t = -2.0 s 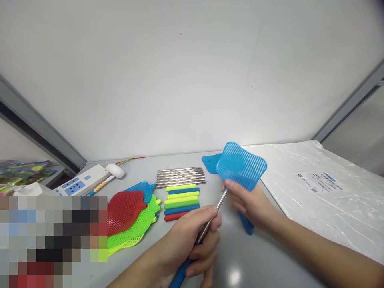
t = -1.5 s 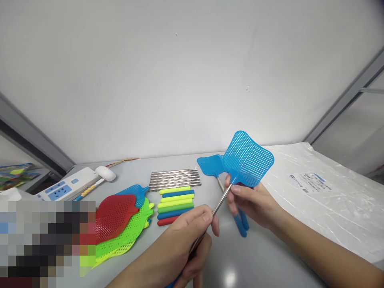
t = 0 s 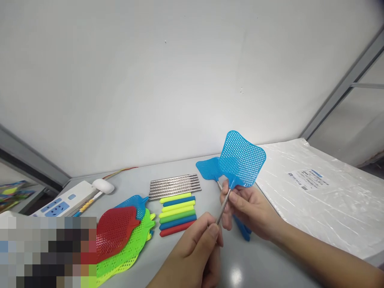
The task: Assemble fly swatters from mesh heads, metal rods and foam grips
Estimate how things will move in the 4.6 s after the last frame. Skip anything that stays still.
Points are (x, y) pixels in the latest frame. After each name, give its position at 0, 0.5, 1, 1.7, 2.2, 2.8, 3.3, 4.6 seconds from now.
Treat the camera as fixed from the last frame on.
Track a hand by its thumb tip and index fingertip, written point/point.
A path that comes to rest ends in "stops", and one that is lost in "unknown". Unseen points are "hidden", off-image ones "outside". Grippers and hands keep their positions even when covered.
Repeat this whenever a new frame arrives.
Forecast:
blue fly swatter: (224, 204) (221, 209) (218, 210) (222, 204) (229, 201) (231, 198) (230, 195) (247, 173)
left hand: (219, 225)/(219, 246) (216, 224)/(216, 244) (215, 220)/(218, 242) (211, 221)/(203, 247) (211, 226)/(207, 246) (208, 224)/(197, 248) (196, 225)/(189, 246) (176, 210)/(163, 228)
right hand: (230, 193)/(223, 194) (226, 192)/(223, 200) (225, 193)/(218, 198) (247, 163)/(240, 176) (231, 185)/(227, 197) (240, 175)/(234, 192) (268, 152)/(261, 166) (284, 144)/(274, 155)

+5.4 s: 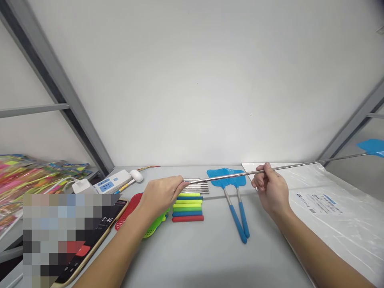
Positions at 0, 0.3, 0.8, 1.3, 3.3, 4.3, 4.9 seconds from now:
blue fly swatter: (258, 172) (277, 165) (253, 176) (227, 182) (226, 185) (226, 187) (225, 194)
left hand: (185, 183)/(175, 192) (161, 172)/(157, 179) (170, 183)/(178, 192) (126, 169)/(146, 173) (163, 183)/(161, 196) (168, 182)/(168, 189) (185, 199)/(191, 206)
right hand: (268, 163)/(259, 169) (283, 160)/(279, 165) (262, 167)/(257, 174) (245, 176)/(242, 181) (235, 179)/(225, 184) (241, 176)/(234, 184) (236, 181)/(228, 190)

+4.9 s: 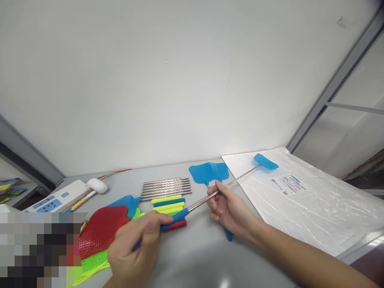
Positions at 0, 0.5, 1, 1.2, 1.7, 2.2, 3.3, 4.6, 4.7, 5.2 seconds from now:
blue fly swatter: (207, 198) (215, 181) (209, 191) (207, 200) (208, 186) (202, 182) (195, 181) (239, 189) stops
left hand: (156, 216)/(166, 221) (125, 192)/(141, 203) (146, 199)/(160, 209) (156, 202)/(168, 211) (122, 191)/(142, 204) (107, 188)/(127, 201) (155, 192)/(154, 204) (245, 242)/(239, 211) unknown
right hand: (218, 179)/(211, 191) (254, 158)/(248, 164) (232, 171)/(226, 179) (224, 177)/(210, 191) (239, 171)/(224, 168) (252, 171)/(237, 180) (234, 172)/(237, 198) (236, 186)/(241, 193) stops

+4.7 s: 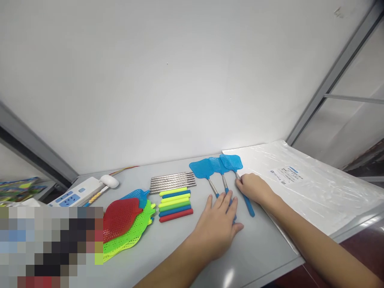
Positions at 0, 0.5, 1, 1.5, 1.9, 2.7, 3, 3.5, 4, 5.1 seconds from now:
blue fly swatter: (241, 182) (239, 180) (236, 186) (235, 182) (235, 182) (235, 181) (235, 182) (231, 184) stops
right hand: (237, 178)/(242, 185) (236, 177)/(240, 183) (233, 188)/(245, 201) (235, 184)/(241, 197) (235, 184)/(239, 196) (235, 181)/(238, 191) (231, 180)/(241, 195) (235, 179)/(244, 190) (180, 174)/(184, 178) (173, 175)/(175, 175)

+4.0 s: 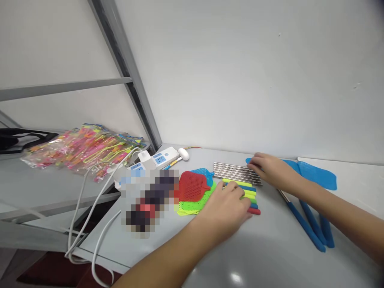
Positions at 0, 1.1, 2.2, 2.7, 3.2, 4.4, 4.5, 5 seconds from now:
metal rod: hidden (236, 165) (260, 210) (316, 210) (281, 188) (268, 197) (267, 199) (227, 149)
yellow foam grip: (248, 197) (248, 197) (253, 196) (272, 181) (264, 201) (256, 198) (257, 199) (209, 164)
left hand: (256, 213)/(245, 206) (236, 192)/(233, 197) (248, 199)/(242, 196) (251, 192)/(250, 178) (267, 205)/(258, 207) (259, 203)/(249, 207) (258, 205)/(248, 209) (220, 167)/(209, 175)
right hand: (250, 164)/(252, 171) (237, 163)/(237, 163) (268, 199)/(260, 197) (292, 185)/(291, 181) (287, 195)/(293, 187) (275, 194)/(279, 202) (276, 195)/(278, 205) (274, 178)/(274, 164)

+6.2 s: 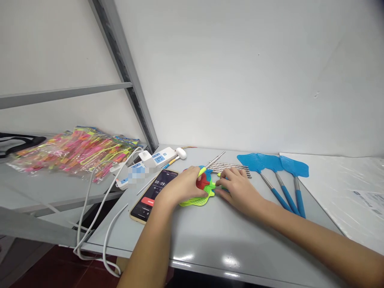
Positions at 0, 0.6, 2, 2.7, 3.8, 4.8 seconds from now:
metal rod: (215, 160) (215, 163) (219, 162) (214, 175) (232, 185) (266, 231)
yellow foam grip: (202, 171) (202, 173) (203, 172) (195, 189) (219, 210) (240, 238)
yellow mesh swatter head: hidden (196, 200) (208, 196) (225, 217) (251, 222) (335, 217)
yellow mesh swatter head: hidden hidden (207, 200) (223, 221) (245, 223) (254, 222)
left hand: (205, 194)/(201, 183) (199, 195)/(199, 185) (201, 190)/(201, 183) (200, 198)/(197, 198) (229, 207)/(220, 221) (249, 245)/(246, 228)
right hand: (217, 188)/(218, 186) (215, 197)/(215, 199) (225, 194)/(225, 199) (252, 226)/(243, 225) (266, 250)/(271, 245) (334, 225)/(321, 227)

